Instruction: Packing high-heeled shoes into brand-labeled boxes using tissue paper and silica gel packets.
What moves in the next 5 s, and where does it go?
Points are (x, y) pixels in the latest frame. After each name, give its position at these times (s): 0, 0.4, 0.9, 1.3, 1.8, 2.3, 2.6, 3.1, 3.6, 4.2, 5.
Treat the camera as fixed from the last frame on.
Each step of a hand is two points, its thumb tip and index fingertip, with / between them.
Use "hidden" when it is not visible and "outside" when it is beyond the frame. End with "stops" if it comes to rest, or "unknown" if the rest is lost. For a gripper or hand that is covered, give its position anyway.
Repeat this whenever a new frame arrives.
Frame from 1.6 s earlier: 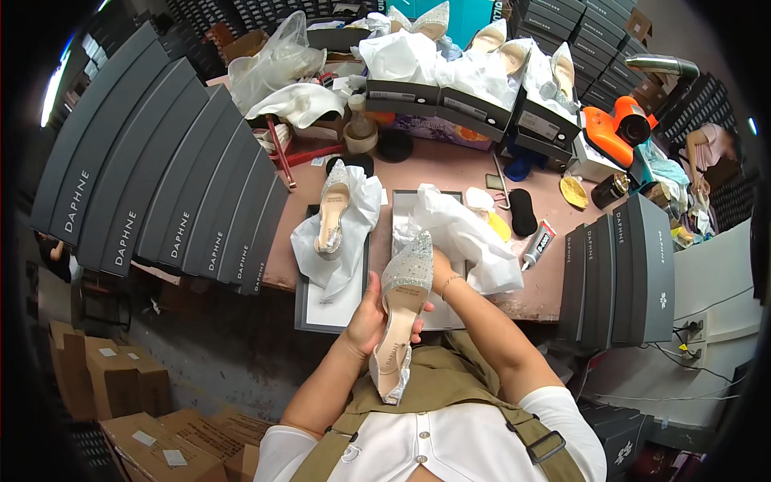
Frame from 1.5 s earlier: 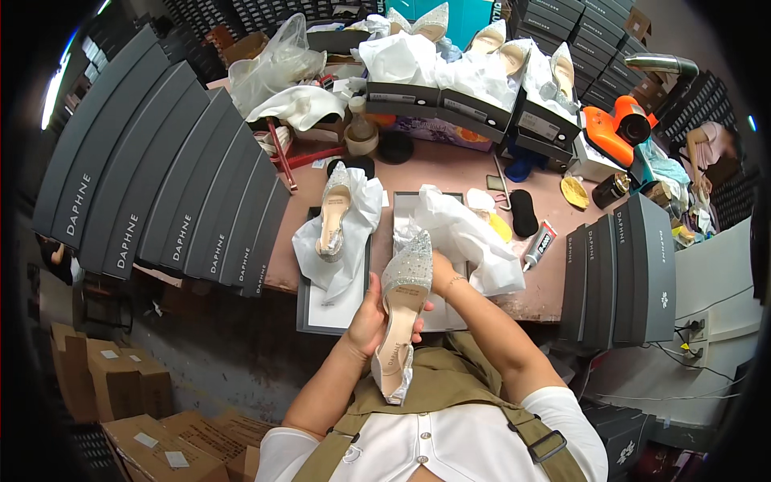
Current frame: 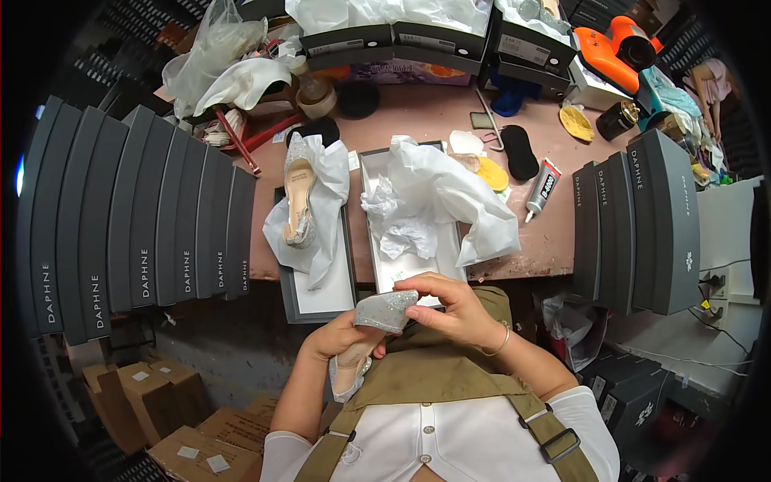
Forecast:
silver rhinestone high-heeled shoe: (369, 337) (367, 341) (362, 324) (388, 276) (394, 290) (385, 289) (383, 290) (398, 271) (435, 239) (459, 285) (453, 294)
silver rhinestone high-heeled shoe: (298, 193) (298, 193) (298, 193) (298, 193) (298, 193) (298, 193) (298, 193) (298, 193) (314, 206) (387, 301) (366, 308)
left hand: (378, 330)/(395, 317) (376, 336)/(393, 328) (364, 320)/(379, 309) (378, 265)/(388, 240) (345, 265)/(345, 234) (335, 258)/(332, 232) (335, 255)/(333, 231) (277, 218)/(277, 209) (309, 234)/(311, 211) (380, 329)/(378, 304) (356, 331)/(355, 301)
right hand: (410, 313)/(398, 286) (407, 311)/(398, 285) (406, 304)/(401, 256) (408, 313)/(403, 291) (414, 320)/(416, 297) (409, 319)/(409, 299) (406, 319)/(405, 301) (427, 299)/(415, 292) (459, 272)/(444, 247) (469, 314)/(469, 280) (464, 322)/(468, 283)

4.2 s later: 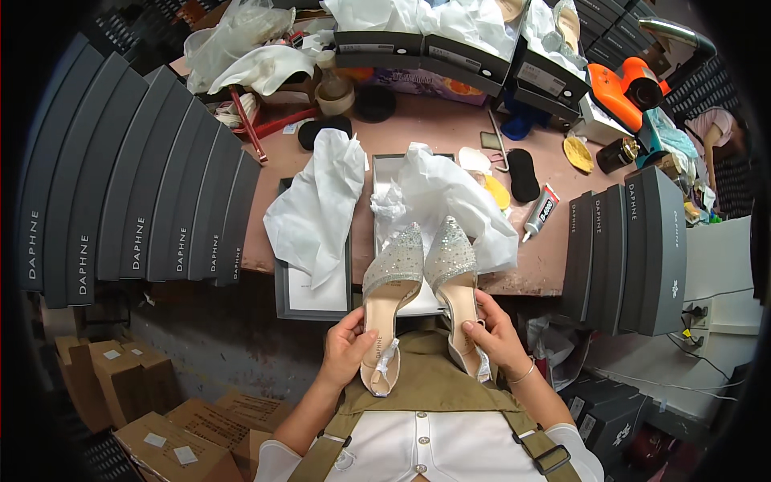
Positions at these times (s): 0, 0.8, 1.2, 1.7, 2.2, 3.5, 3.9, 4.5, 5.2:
silver rhinestone high-heeled shoe: (457, 295) (450, 304) (443, 296) (428, 282) (419, 279) (408, 289) (439, 265) (563, 242) (563, 242)
silver rhinestone high-heeled shoe: (385, 304) (365, 308) (364, 304) (362, 291) (357, 283) (358, 286) (343, 277) (347, 267) (311, 219)
thin white tissue paper sheet: (415, 243) (415, 243) (415, 243) (415, 243) (415, 243) (415, 243) (415, 243) (415, 243) (412, 223)
left hand: (375, 332)/(374, 307) (352, 331)/(352, 302) (352, 331)/(352, 303) (356, 322)/(355, 299) (356, 319)/(353, 293) (356, 315)/(357, 294) (333, 300)/(369, 285) (345, 291)/(375, 272) (289, 230)/(284, 215)
right hand: (465, 324)/(466, 291) (460, 331)/(465, 293) (456, 326)/(457, 293) (444, 314)/(443, 284) (435, 312)/(441, 279) (401, 356)/(429, 268) (477, 307)/(437, 276) (586, 245)/(596, 233) (394, 220)/(407, 192)

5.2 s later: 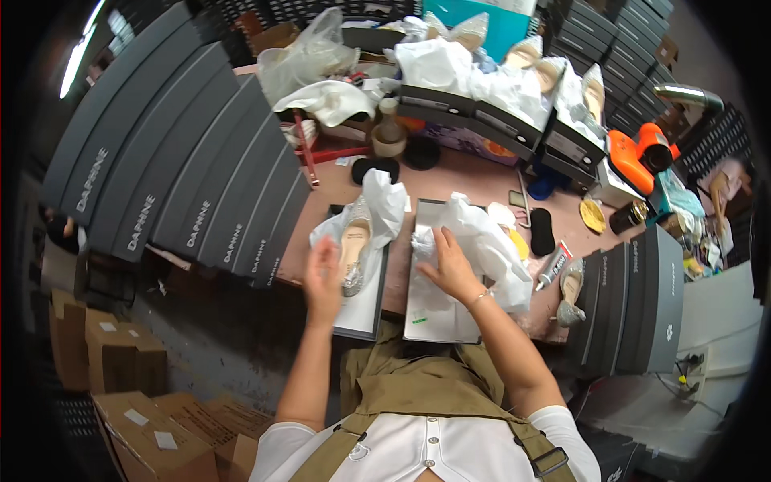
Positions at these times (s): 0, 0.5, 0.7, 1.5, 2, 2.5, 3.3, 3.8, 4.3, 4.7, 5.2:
thin white tissue paper sheet: (438, 263) (476, 295) (494, 329) (434, 328) (405, 351) (405, 315) (433, 300) (466, 294) (395, 304) (349, 298) (424, 313)
thin white tissue paper sheet: (423, 240) hidden hidden hidden hidden hidden hidden hidden (499, 200) (431, 292) (431, 263)
left hand: (334, 252)/(329, 238) (440, 333)/(442, 312) (414, 347)/(423, 329) (380, 335)/(384, 315) (369, 336)/(382, 323) (385, 301)/(377, 284) (386, 304)/(398, 293) (406, 325)/(401, 330) (335, 303)/(343, 298) (314, 321)/(316, 287) (321, 300)/(327, 289)
right hand: (424, 258)/(438, 235) (512, 277)/(506, 264) (538, 303)/(531, 292) (514, 311)/(549, 274) (456, 336)/(447, 325) (450, 335)/(456, 325) (574, 288)/(561, 263) (514, 283)/(510, 263) (525, 238)/(522, 237) (439, 270)/(443, 266) (507, 310)/(511, 292)

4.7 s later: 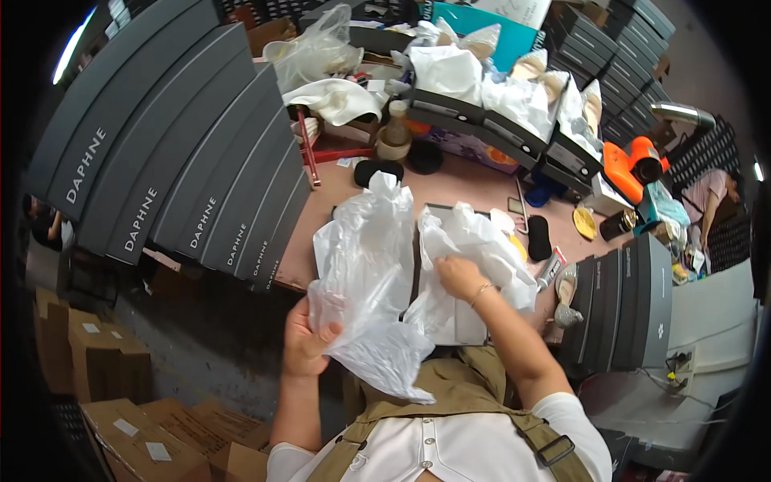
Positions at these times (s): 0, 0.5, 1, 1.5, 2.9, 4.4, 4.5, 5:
silver rhinestone high-heeled shoe: (358, 249) (358, 249) (358, 249) (358, 249) (358, 249) (445, 392) (441, 393) (423, 369)
thin white tissue paper sheet: (365, 301) (446, 319) (451, 342) (453, 338) (440, 321) (428, 347) (427, 343) (420, 329)
thin white tissue paper sheet: (436, 295) (448, 266) stops
left hand: (338, 326)/(335, 291) (339, 304)/(346, 292) (362, 334)/(361, 324) (328, 291)/(338, 294) (312, 253)/(314, 246) (435, 378)/(439, 357) (437, 385)/(442, 361) (423, 354)/(430, 344)
right hand: (444, 274)/(447, 269) (525, 311)/(529, 295) (535, 321)/(539, 310) (543, 336)/(547, 331) (471, 332)/(470, 328) (478, 376)/(470, 359) (477, 372)/(470, 358) (479, 338)/(474, 336)

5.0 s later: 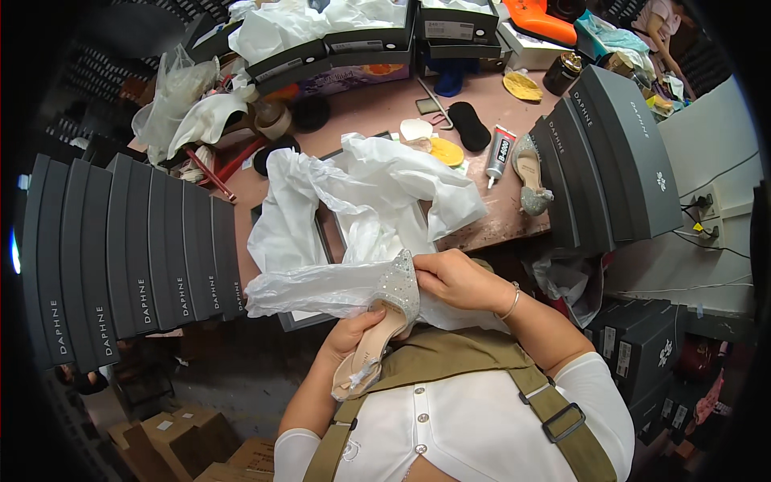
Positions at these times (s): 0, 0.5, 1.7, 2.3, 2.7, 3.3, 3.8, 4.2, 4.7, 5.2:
silver rhinestone high-heeled shoe: (382, 328) (376, 330) (365, 329) (352, 338) (375, 326) (374, 303) (386, 314) (381, 312) (385, 317) (388, 309)
thin white tissue paper sheet: (361, 289) (349, 295) (338, 290) (356, 302) (385, 259) (351, 255) (352, 286) (353, 286) (347, 283) (354, 258)
left hand: (382, 310)/(392, 294) (374, 315)/(382, 292) (360, 316)/(370, 288) (358, 287)/(346, 243) (374, 285)/(357, 248) (348, 277)/(326, 255) (363, 288)/(339, 258) (364, 292)/(345, 255) (382, 305)/(337, 268) (379, 282)/(354, 247)
right hand: (418, 277)/(416, 274) (407, 275)/(394, 269) (393, 258)/(385, 259) (391, 301)/(365, 297) (399, 312)/(383, 303) (360, 233)/(371, 228) (407, 319)/(381, 283) (402, 322)/(386, 298) (385, 282)/(358, 248) (399, 285)/(375, 280)

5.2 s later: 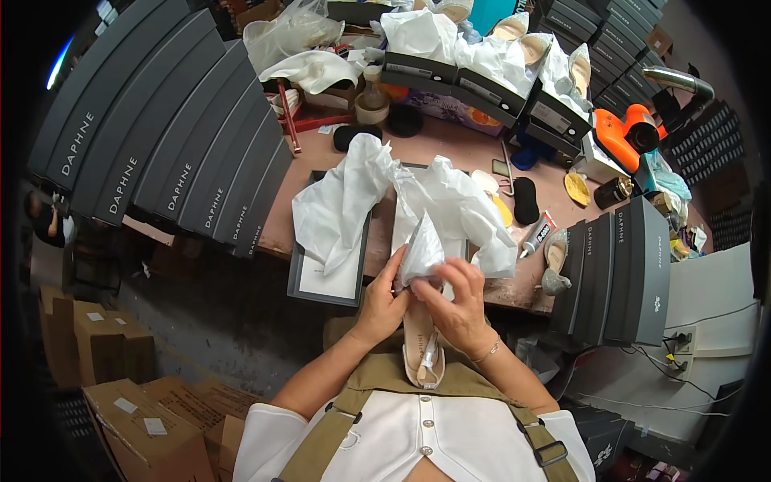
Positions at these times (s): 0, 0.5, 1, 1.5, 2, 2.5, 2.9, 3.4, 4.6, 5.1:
silver rhinestone high-heeled shoe: (419, 313) (413, 311) (417, 306) (408, 306) (390, 303) (384, 299) (335, 194) (329, 205) stops
thin white tissue paper sheet: (422, 255) (416, 260) (418, 256) (422, 254) (408, 257) (386, 256) (350, 167) (341, 170) stops
thin white tissue paper sheet: (411, 202) (411, 202) (411, 202) (411, 202) (411, 202) (411, 202) (419, 247) (475, 218) (421, 297) (426, 298)
left hand: (409, 289)/(402, 249) (400, 293)/(397, 252) (405, 282)/(402, 254) (403, 276)/(410, 241) (389, 280)/(395, 240) (376, 280)/(373, 244) (364, 223)/(360, 182) (392, 261)/(393, 228) (314, 280)/(321, 269) (326, 266)/(331, 254)
right hand: (433, 298)/(421, 284) (428, 287)/(443, 253) (433, 283)/(438, 251) (430, 290)/(439, 254) (420, 247)/(432, 205) (405, 279)/(403, 250) (412, 216)/(432, 177) (528, 207)/(524, 195) (510, 295)/(513, 289) (521, 300)/(518, 293)

